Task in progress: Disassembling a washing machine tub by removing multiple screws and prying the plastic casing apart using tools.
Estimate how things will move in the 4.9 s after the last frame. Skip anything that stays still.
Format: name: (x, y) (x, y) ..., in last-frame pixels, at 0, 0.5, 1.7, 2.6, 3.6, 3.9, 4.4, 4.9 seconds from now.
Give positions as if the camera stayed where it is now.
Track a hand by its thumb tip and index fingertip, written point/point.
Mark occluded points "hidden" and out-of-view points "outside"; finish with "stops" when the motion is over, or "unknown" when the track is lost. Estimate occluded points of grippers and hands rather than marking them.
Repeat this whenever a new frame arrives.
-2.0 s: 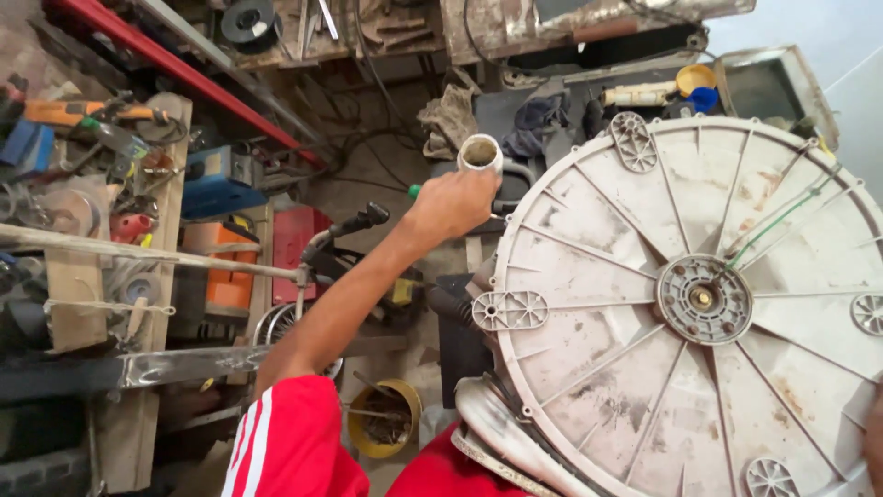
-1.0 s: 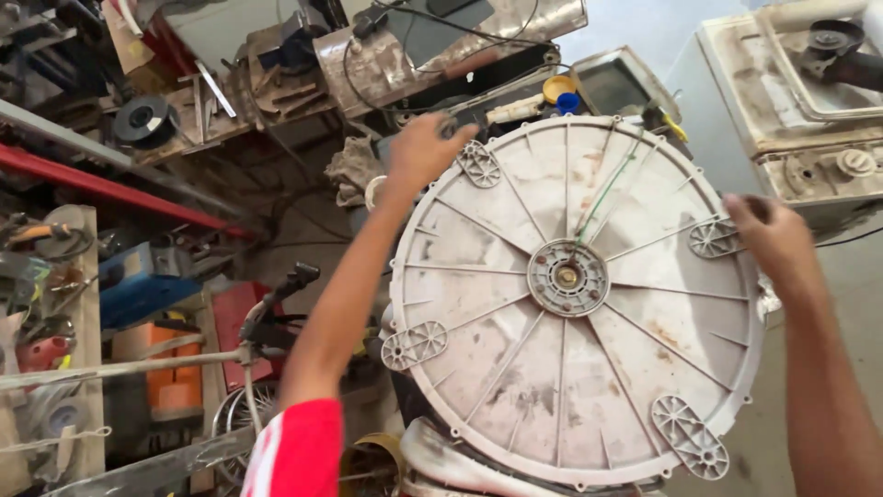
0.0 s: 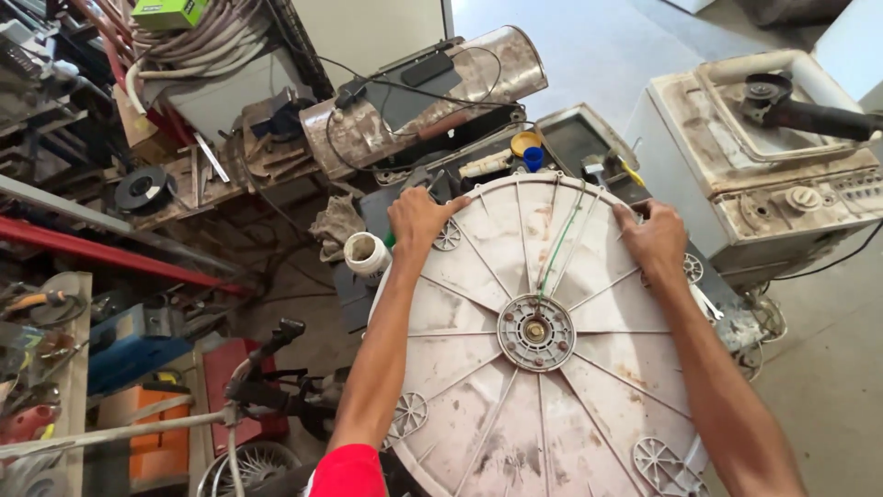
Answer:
green-handled screwdriver: (390, 240) (386, 237) (391, 366) (409, 436) outside outside (796, 411) (785, 387)
thin green wire: (561, 240) (561, 240) (580, 237) (603, 249) stops
left hand: (470, 202)/(429, 210) (470, 198)/(428, 210) (413, 359)/(414, 351) (428, 418)/(422, 407) outside outside (718, 421)/(687, 391) (466, 230)/(451, 221)
right hand: (615, 208)/(634, 213) (622, 209)/(640, 218) (545, 296)/(546, 289) (699, 405)/(696, 383) outside outside (807, 428)/(788, 400) (798, 406)/(774, 379)

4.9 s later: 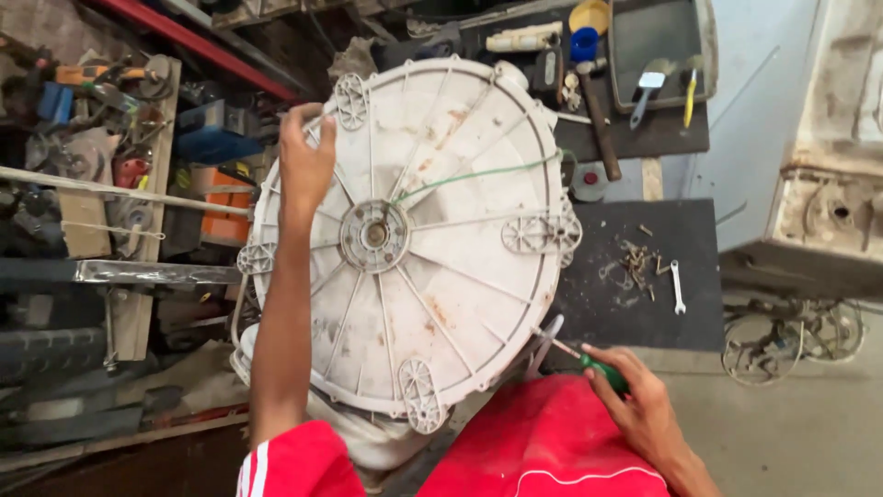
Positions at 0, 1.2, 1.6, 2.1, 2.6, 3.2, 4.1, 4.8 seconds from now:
green-handled screwdriver: (590, 363) (603, 380) (599, 382) (596, 382) (591, 367) (596, 366) (575, 353) (579, 341)
left hand: (328, 123)/(321, 111) (308, 118)/(310, 140) (304, 118)/(308, 139) (308, 122)/(301, 139) stops
right hand: (590, 382)/(586, 352) (604, 388)/(593, 381) (596, 399)/(594, 378) (594, 395)/(592, 374) (586, 381)/(587, 362) (594, 381)/(599, 362) (587, 377)/(589, 372) (594, 372)/(590, 351)

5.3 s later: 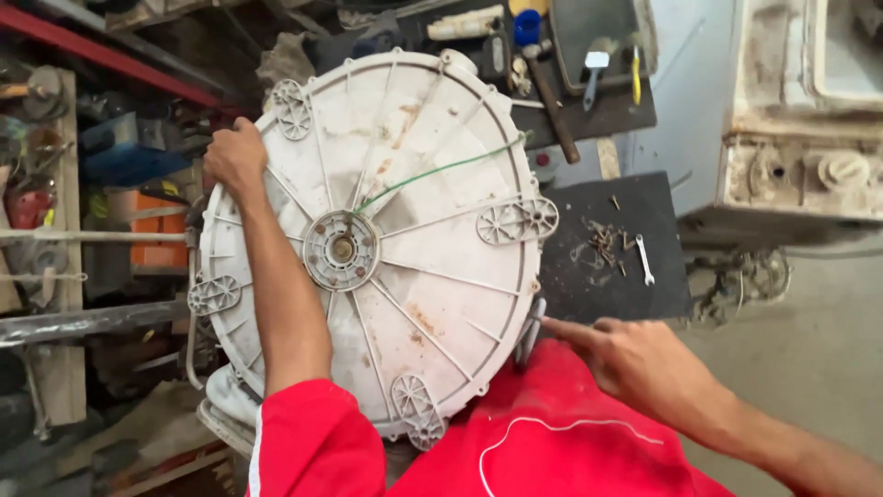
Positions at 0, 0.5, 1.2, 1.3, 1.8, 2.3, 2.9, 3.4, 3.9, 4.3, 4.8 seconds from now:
white plastic washing machine tub: (367, 246) (360, 244) (361, 247) (361, 245) (360, 249) (362, 247) (361, 246) (355, 241) (361, 241) (370, 239) (396, 231)
green-handled screwdriver: (546, 322) (602, 284) (566, 265) (563, 257) (565, 248) (574, 253) (569, 239) (633, 264) (565, 236) (578, 231) (469, 36)
left hand: (235, 122)/(238, 145) (233, 117)/(236, 143) (240, 125)/(237, 145) (239, 124)/(235, 145) (233, 129)/(230, 148) (237, 127)/(236, 144) (232, 123)/(233, 146) (244, 99)/(242, 125) (244, 97)/(238, 121) (208, 90)/(231, 103) (270, 418)/(254, 428)
right hand: (588, 357)/(552, 317) (601, 307)/(592, 267) (581, 284)/(568, 277) (570, 274)/(558, 267) (568, 258)/(563, 255) (568, 263)/(565, 253) (576, 253)/(591, 240) (611, 277)/(619, 274) (539, 249)/(543, 211) (553, 245)/(546, 216) (460, 60)/(488, 53)

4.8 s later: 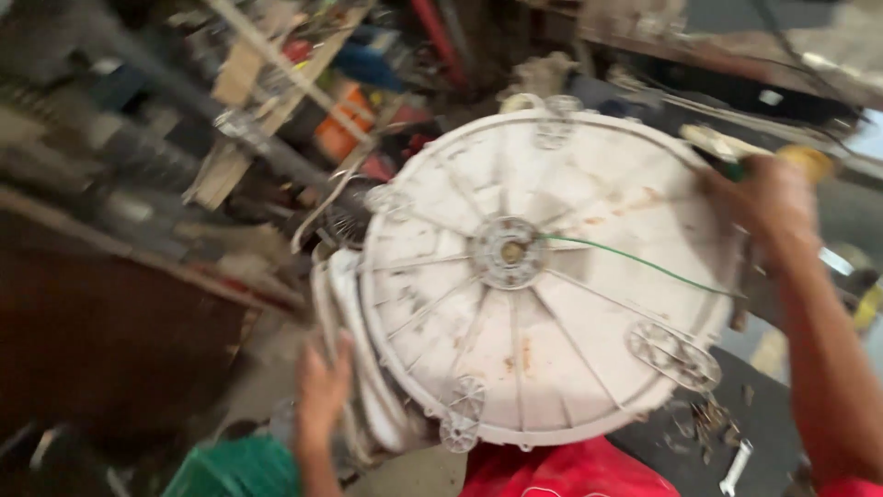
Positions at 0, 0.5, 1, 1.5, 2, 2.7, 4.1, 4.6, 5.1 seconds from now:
white plastic washing machine tub: (535, 272) (540, 257) (514, 254) (513, 246) (522, 248) (522, 261) (481, 256) stops
green-handled screwdriver: (731, 168) (755, 227) (731, 325) (744, 339) (740, 338) (734, 349) (806, 382) (765, 421) (775, 368)
thin green wire: (640, 260) (640, 260) (640, 260) (546, 313) (397, 193) (492, 137) (520, 103) (532, 107) (565, 326)
left hand: (348, 341)/(324, 338) (336, 314)/(332, 317) (339, 213)/(325, 215) (569, 398)/(568, 378) (402, 193)/(412, 194) (489, 142)/(486, 144) (552, 126)/(541, 131) (536, 127)/(534, 125) (548, 327)/(574, 315)
right hand: (709, 182)/(736, 191) (730, 237)/(755, 231) (699, 331)/(732, 341) (701, 326)/(727, 367) (707, 330)/(720, 356) (699, 351)/(711, 355) (775, 366)/(781, 378) (750, 431)/(772, 425) (767, 376)/(775, 374)

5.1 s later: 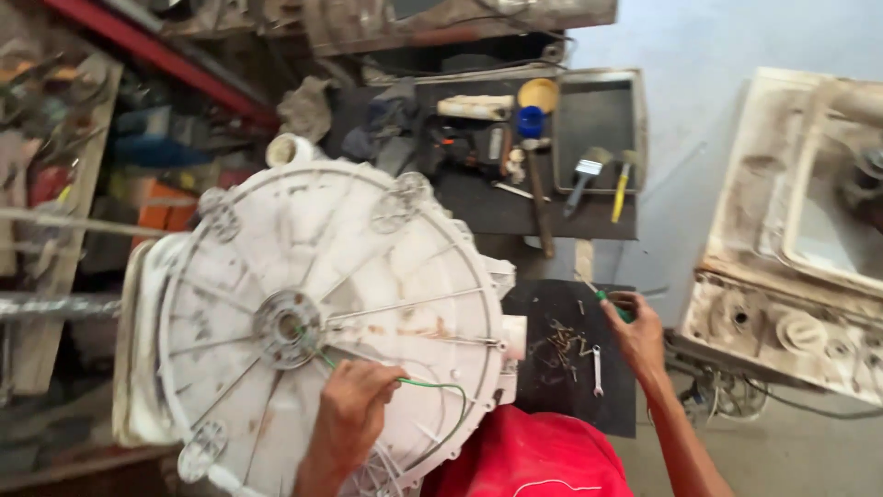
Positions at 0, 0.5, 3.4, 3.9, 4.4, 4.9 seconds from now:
green-handled screwdriver: (607, 298) (373, 276) (384, 162) (384, 162) hidden hidden
thin green wire: (407, 381) (422, 412) hidden hidden (352, 404) (341, 423)
black cordless drill: (473, 145) (473, 145) (473, 145) (409, 140) (413, 119) (282, 324)
left hand: (390, 394)/(403, 375) (411, 421)/(418, 412) unknown
right hand: (606, 306)/(613, 299) (401, 265)/(416, 218) (406, 161)/(388, 146) (436, 165)/(436, 145) (451, 130)/(461, 130) (375, 306)/(251, 235)

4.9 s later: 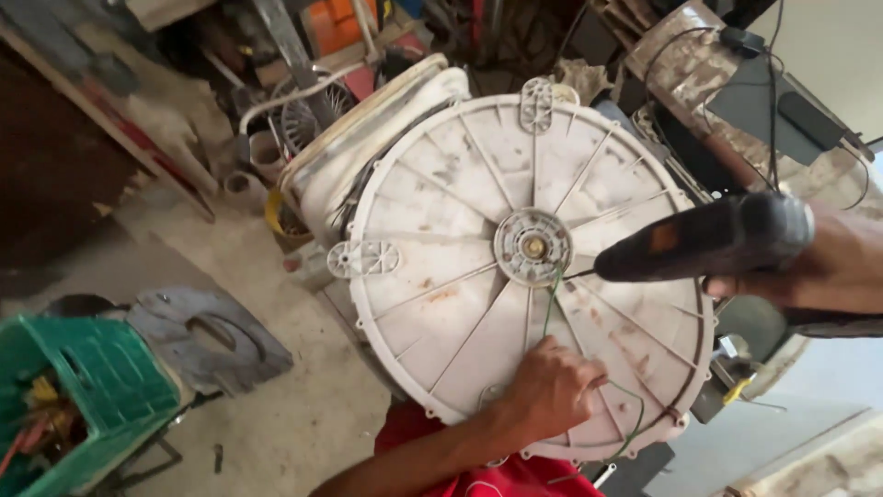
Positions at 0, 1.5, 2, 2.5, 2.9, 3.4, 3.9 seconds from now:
thin green wire: (549, 329) (573, 323) (579, 329) stops
black cordless drill: (717, 242) hidden hidden (725, 202) (729, 208) (731, 208) (736, 205)
left hand: (594, 386)/(597, 381) (612, 396)/(611, 382) (617, 397)/(615, 382) (624, 397)/(623, 394) (628, 399)/(629, 388) (626, 399)/(629, 388) (625, 401)/(619, 396)

